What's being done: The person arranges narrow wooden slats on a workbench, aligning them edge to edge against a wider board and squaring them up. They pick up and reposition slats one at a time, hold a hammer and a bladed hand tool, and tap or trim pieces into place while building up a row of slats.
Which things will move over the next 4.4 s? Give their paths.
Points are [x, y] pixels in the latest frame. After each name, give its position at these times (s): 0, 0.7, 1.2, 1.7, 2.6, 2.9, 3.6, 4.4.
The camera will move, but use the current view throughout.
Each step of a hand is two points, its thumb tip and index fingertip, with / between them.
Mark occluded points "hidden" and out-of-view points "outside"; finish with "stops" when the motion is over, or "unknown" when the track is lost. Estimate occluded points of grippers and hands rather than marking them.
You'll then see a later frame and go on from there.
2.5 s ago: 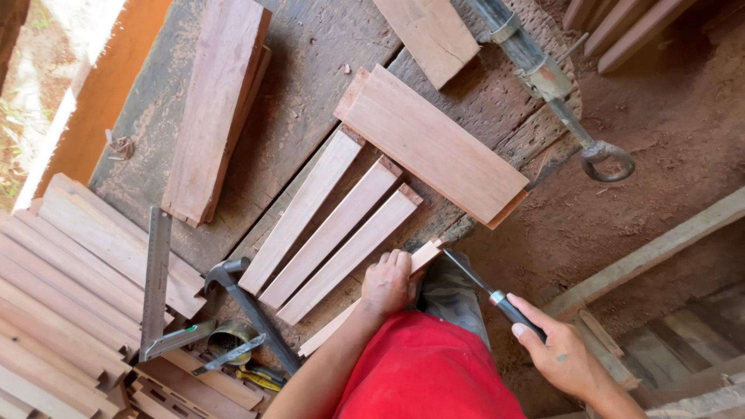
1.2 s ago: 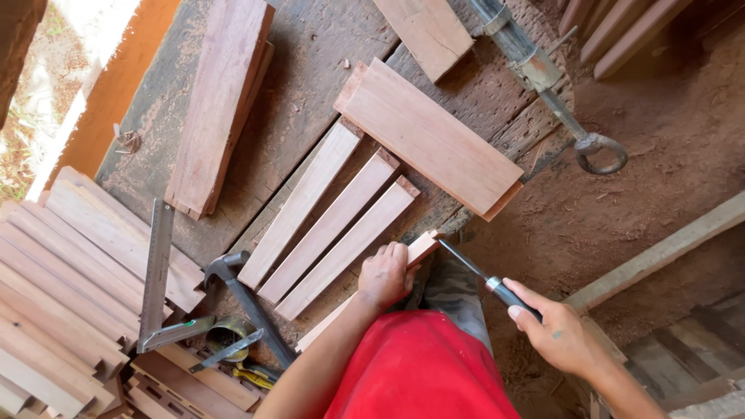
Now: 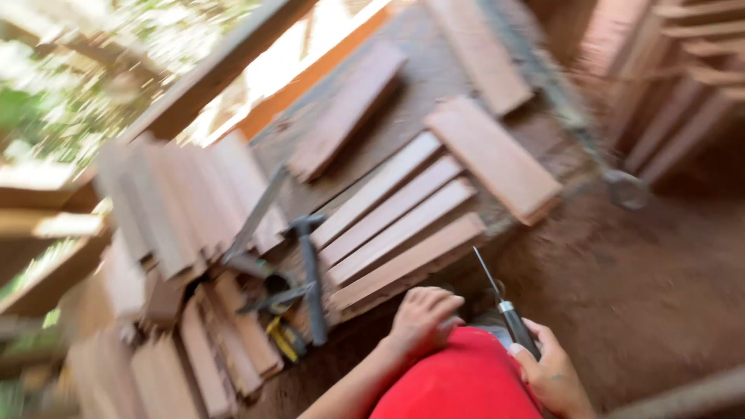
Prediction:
black-handled chisel: [505, 306] [314, 339] [304, 359] [291, 311] [439, 208] [486, 211] [490, 217] [486, 207]
claw hammer: [312, 274] [312, 274] [312, 274] [312, 274] outside [705, 379] [688, 286] [588, 258]
left hand: [456, 320]/[460, 298] [319, 330]/[317, 332] [312, 352]/[306, 353] [316, 314]/[311, 320] [479, 196]/[469, 206] [516, 207]/[499, 217] [515, 217]/[503, 223] [507, 202]/[495, 213]
right hand: [517, 353]/[519, 326] [389, 298]/[385, 293] [423, 282]/[422, 278] [324, 270]/[323, 281] [720, 365]/[718, 377] [669, 380]/[668, 402] [652, 282]/[663, 261] [573, 270]/[573, 218]

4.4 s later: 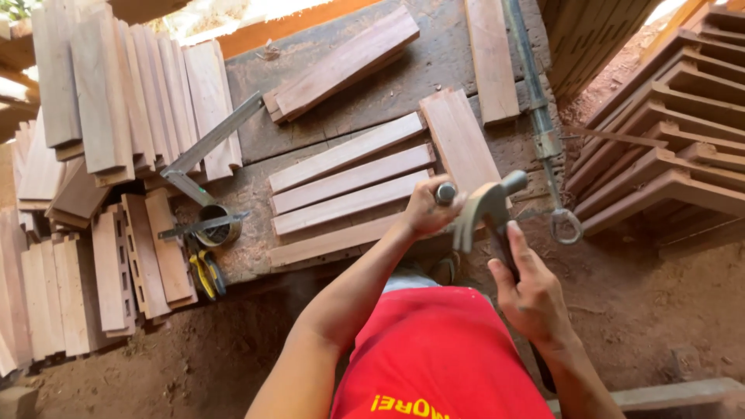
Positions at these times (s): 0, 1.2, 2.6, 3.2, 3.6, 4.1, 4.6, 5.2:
black-handled chisel: [445, 196] [448, 205] [520, 237] [462, 261] [456, 260] [449, 243] [452, 253] [463, 240]
claw hammer: [510, 262] [490, 253] [536, 187] stops
left hand: [463, 197]/[450, 203] [470, 214]/[462, 210] [484, 301]/[503, 286] [394, 236]/[389, 213] stops
right hand: [496, 267]/[512, 224] [480, 264]/[492, 224] [515, 252]/[491, 237] [468, 290]/[472, 264] [461, 287]/[465, 262] [448, 266]/[456, 242] [450, 276]/[458, 251] [457, 270]/[471, 246]

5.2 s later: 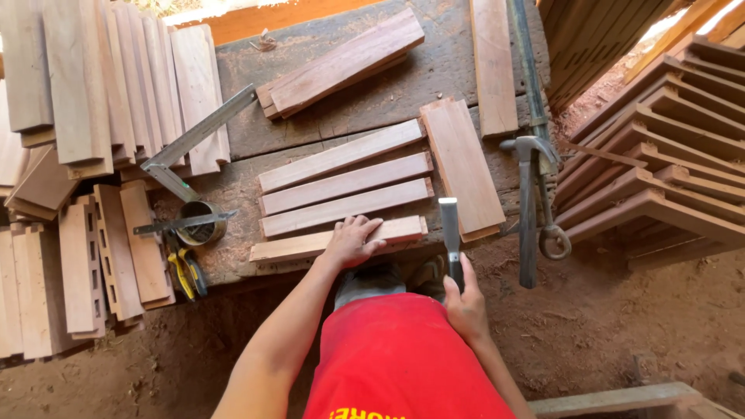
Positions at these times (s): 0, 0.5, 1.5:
black-handled chisel: [453, 250] [468, 273] [472, 268]
narrow wooden slat: [338, 240] [340, 236] [356, 253]
left hand: [382, 244]/[381, 221] [378, 229]/[371, 223] [361, 241]/[364, 238]
right hand: [447, 281]/[460, 256] [466, 304]/[477, 280] [469, 301]/[483, 274]

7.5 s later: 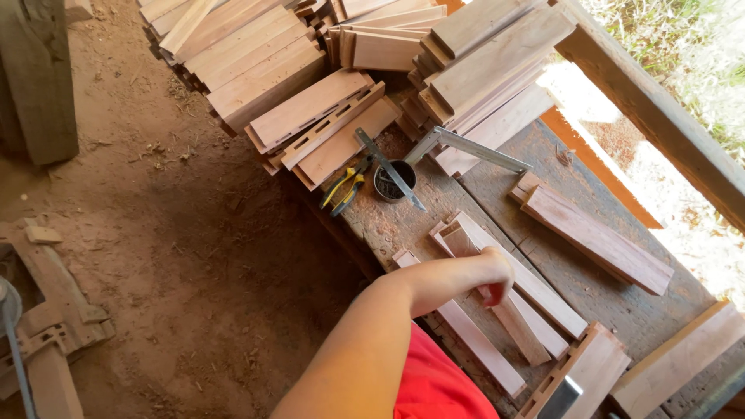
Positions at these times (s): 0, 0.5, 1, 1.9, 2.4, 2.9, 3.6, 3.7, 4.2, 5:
black-handled chisel: hidden hidden [518, 384] [527, 416] outside outside [533, 290] [529, 278] [577, 321] [629, 412]
claw hammer: hidden [605, 411] [605, 411] [605, 411] [605, 411] [605, 411] outside outside outside outside
narrow wooden slat: [496, 294] [488, 301] [467, 299] [455, 279] [546, 255] [454, 287] [501, 311] stops
left hand: [486, 310]/[484, 290] [473, 301]/[486, 292] [491, 326]/[520, 329] [458, 280]/[464, 276] [538, 308]/[550, 275] [472, 288]/[458, 292] [535, 314]/[539, 303] [542, 288]/[530, 288] [591, 314]/[603, 292] outside/[660, 408]

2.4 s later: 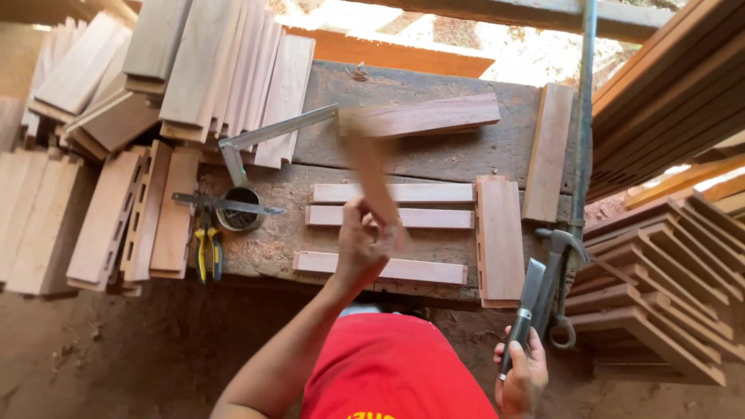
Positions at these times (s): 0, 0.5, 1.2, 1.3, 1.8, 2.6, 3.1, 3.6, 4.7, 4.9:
black-handled chisel: [523, 317] [522, 321] [384, 216] [366, 215] [417, 212] [520, 228] [497, 247] [487, 245] [487, 232] [488, 240]
claw hammer: [548, 286] [548, 286] [537, 284] [525, 283] [515, 269] [507, 392] [501, 392] [507, 381] [531, 325] [540, 329]
narrow wooden slat: [372, 180] [381, 249] [397, 245] stops
left hand: [395, 226]/[377, 196] [383, 241]/[383, 252] [406, 229]/[400, 219] [380, 213]/[381, 216] [413, 201]/[415, 173] [532, 231]/[538, 202] [517, 261]/[503, 258] [506, 257]/[494, 256] [509, 239]/[499, 240] [508, 248]/[498, 247]
right hand: [516, 345]/[526, 325] [512, 350]/[522, 329] [517, 325]/[546, 326] [500, 332]/[528, 333] [490, 316]/[499, 312] [499, 378]/[499, 374] [494, 379]/[494, 375] [499, 366]/[501, 361] [517, 325]/[545, 300] [527, 328]/[556, 304]

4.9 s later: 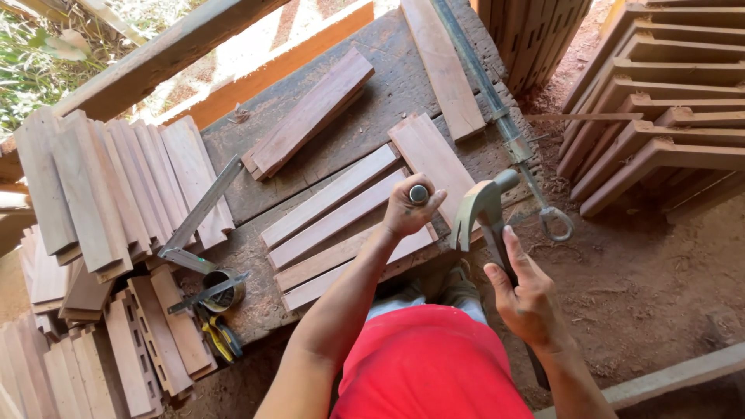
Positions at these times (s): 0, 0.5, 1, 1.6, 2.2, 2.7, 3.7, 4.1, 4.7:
black-handled chisel: [421, 199] [422, 201] [432, 201] [432, 202] [450, 220] [458, 243] [449, 240] [439, 238] [498, 244]
claw hammer: [503, 258] [510, 260] [544, 276] [523, 197] [519, 190] stops
narrow wooden slat: [350, 250] [350, 250] [350, 250] [350, 250] [350, 250] [346, 251] [340, 240] stops
left hand: [445, 193]/[434, 199] [444, 199]/[432, 204] [450, 200]/[441, 201] [451, 204]/[440, 202] [424, 232]/[419, 202] [372, 251]/[364, 230] [362, 246]/[357, 226] [362, 246]/[356, 228] [369, 249]/[359, 230]
right hand: [486, 266]/[501, 227] [488, 267]/[516, 239] [520, 266]/[535, 247] [512, 186]/[526, 167] [457, 218]/[452, 204] [476, 258]/[468, 262] [460, 268]/[462, 245] [445, 268]/[450, 244] [503, 284]/[513, 252]

